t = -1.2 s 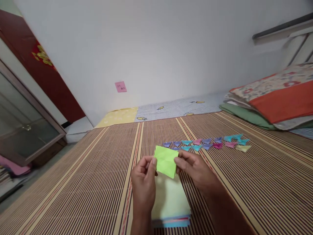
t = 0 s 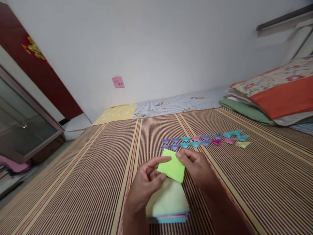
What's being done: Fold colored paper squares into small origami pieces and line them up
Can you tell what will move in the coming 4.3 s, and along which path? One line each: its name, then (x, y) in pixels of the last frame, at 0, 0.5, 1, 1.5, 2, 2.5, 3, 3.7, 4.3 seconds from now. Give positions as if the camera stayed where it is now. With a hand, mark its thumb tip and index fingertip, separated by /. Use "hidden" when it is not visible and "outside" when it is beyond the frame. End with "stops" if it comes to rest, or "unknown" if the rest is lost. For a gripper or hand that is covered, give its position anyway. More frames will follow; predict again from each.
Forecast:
lime green origami paper: (172, 166) (166, 163) (166, 164) (165, 162) (168, 161) (167, 162) (165, 165) (168, 170) (168, 169)
left hand: (168, 173)/(169, 159) (159, 160)/(162, 155) (165, 165)/(163, 157) (165, 163)/(163, 151) (167, 160)/(165, 151) (163, 156)/(162, 152) (163, 156)/(162, 157) (168, 159)/(168, 161) (168, 159)/(167, 158)
right hand: (175, 153)/(184, 166) (177, 158)/(171, 151) (172, 162)/(170, 163) (170, 165)/(167, 162) (169, 155)/(172, 163) (169, 155)/(173, 161) (167, 157)/(171, 165) (167, 159)/(169, 161) (169, 156)/(173, 163)

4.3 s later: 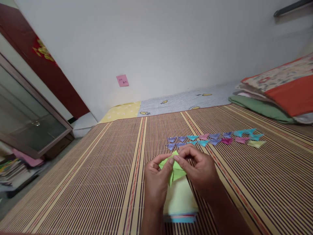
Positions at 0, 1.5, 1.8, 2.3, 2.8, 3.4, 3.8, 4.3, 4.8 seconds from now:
left hand: (175, 157)/(174, 156) (173, 157)/(169, 160) (176, 159)/(173, 161) (177, 159)/(173, 157) (177, 160)/(169, 156) (179, 162)/(171, 156) (175, 160)/(178, 154) (181, 166)/(178, 172) (169, 157)/(168, 159)
right hand: (176, 155)/(181, 162) (174, 159)/(177, 161) (177, 158)/(179, 162) (178, 156)/(182, 162) (179, 157)/(183, 162) (178, 154)/(179, 161) (181, 151)/(182, 159) (175, 159)/(177, 166) (171, 160)/(175, 163)

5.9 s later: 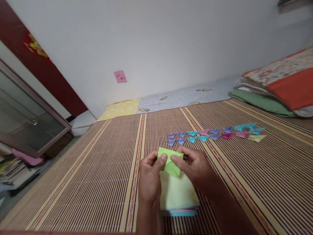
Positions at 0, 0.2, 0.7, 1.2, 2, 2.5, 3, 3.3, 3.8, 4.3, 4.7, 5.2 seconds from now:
lime green origami paper: (170, 161) (172, 163) (176, 165) (177, 169) (176, 154) (172, 146) (166, 165) (166, 169) (167, 161) (168, 163) (170, 162) (172, 159)
left hand: (168, 154)/(167, 156) (169, 154)/(168, 157) (176, 159)/(175, 167) (182, 164)/(177, 171) (171, 155)/(171, 154) (173, 154)/(175, 148) (160, 151)/(155, 154) (163, 154)/(159, 158) (166, 157)/(161, 158) (165, 154)/(167, 159) (169, 156)/(169, 158) (170, 155)/(169, 158)
right hand: (171, 156)/(179, 166) (170, 156)/(179, 167) (172, 159)/(172, 157) (176, 153)/(177, 160) (179, 147)/(180, 153) (178, 149)/(171, 152) (187, 147)/(182, 143) (175, 169)/(163, 167) (169, 159)/(172, 164) (172, 157)/(176, 165) stops

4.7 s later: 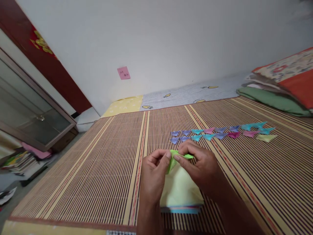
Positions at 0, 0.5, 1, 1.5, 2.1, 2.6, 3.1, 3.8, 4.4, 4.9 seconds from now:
lime green origami paper: (174, 159) (177, 157) (175, 156) (172, 156) (171, 158) (176, 163) (177, 157) (181, 153) (184, 152) (181, 154)
left hand: (173, 153)/(174, 156) (174, 152)/(174, 156) (170, 151)/(170, 155) (165, 149)/(165, 153) (166, 150)/(165, 153) (176, 153)/(176, 159) (190, 163)/(178, 154) (183, 154)/(180, 157) (176, 152)/(180, 162) (185, 158)/(182, 158)
right hand: (177, 154)/(181, 162) (177, 154)/(182, 162) (175, 154)/(180, 160) (175, 154)/(176, 152) (177, 154)/(182, 164) (177, 154)/(175, 153) (182, 148)/(182, 152) (186, 144)/(186, 148) (188, 143)/(189, 147) (185, 144)/(185, 149)

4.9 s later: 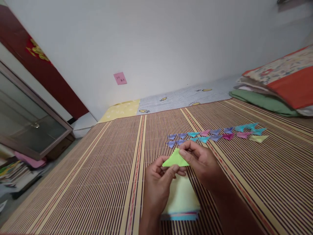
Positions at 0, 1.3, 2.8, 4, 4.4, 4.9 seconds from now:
lime green origami paper: (176, 159) (171, 160) (172, 158) (162, 155) (169, 157) (168, 159)
left hand: (180, 163)/(177, 163) (177, 161)/(174, 158) (171, 162)/(170, 154) (160, 159)/(162, 149) (163, 160)/(164, 149) (161, 158)/(162, 155)
right hand: (179, 150)/(180, 154) (175, 152)/(174, 151) (175, 149)/(174, 150) (168, 157)/(163, 156) (176, 156)/(170, 154) (177, 158)/(167, 156)

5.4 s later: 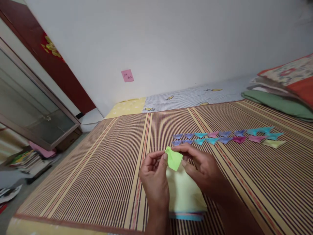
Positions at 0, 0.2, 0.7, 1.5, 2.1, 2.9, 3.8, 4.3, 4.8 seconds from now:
lime green origami paper: (174, 159) (175, 160) (178, 164) (180, 165) (179, 169) (178, 166) (171, 163) stops
left hand: (167, 153)/(164, 153) (170, 154)/(167, 155) (173, 155)/(169, 152) (175, 157)/(174, 159) (176, 159)/(176, 162) (173, 156)/(173, 160) (168, 155)/(166, 158) (171, 155)/(167, 160) (167, 155)/(165, 160)
right hand: (181, 160)/(172, 151) (179, 154)/(175, 152) (176, 155)/(176, 155) (176, 155)/(175, 158) (176, 157)/(177, 160) (175, 155)/(178, 161) (180, 158)/(173, 155) (177, 167)/(167, 166) (175, 165)/(170, 164)

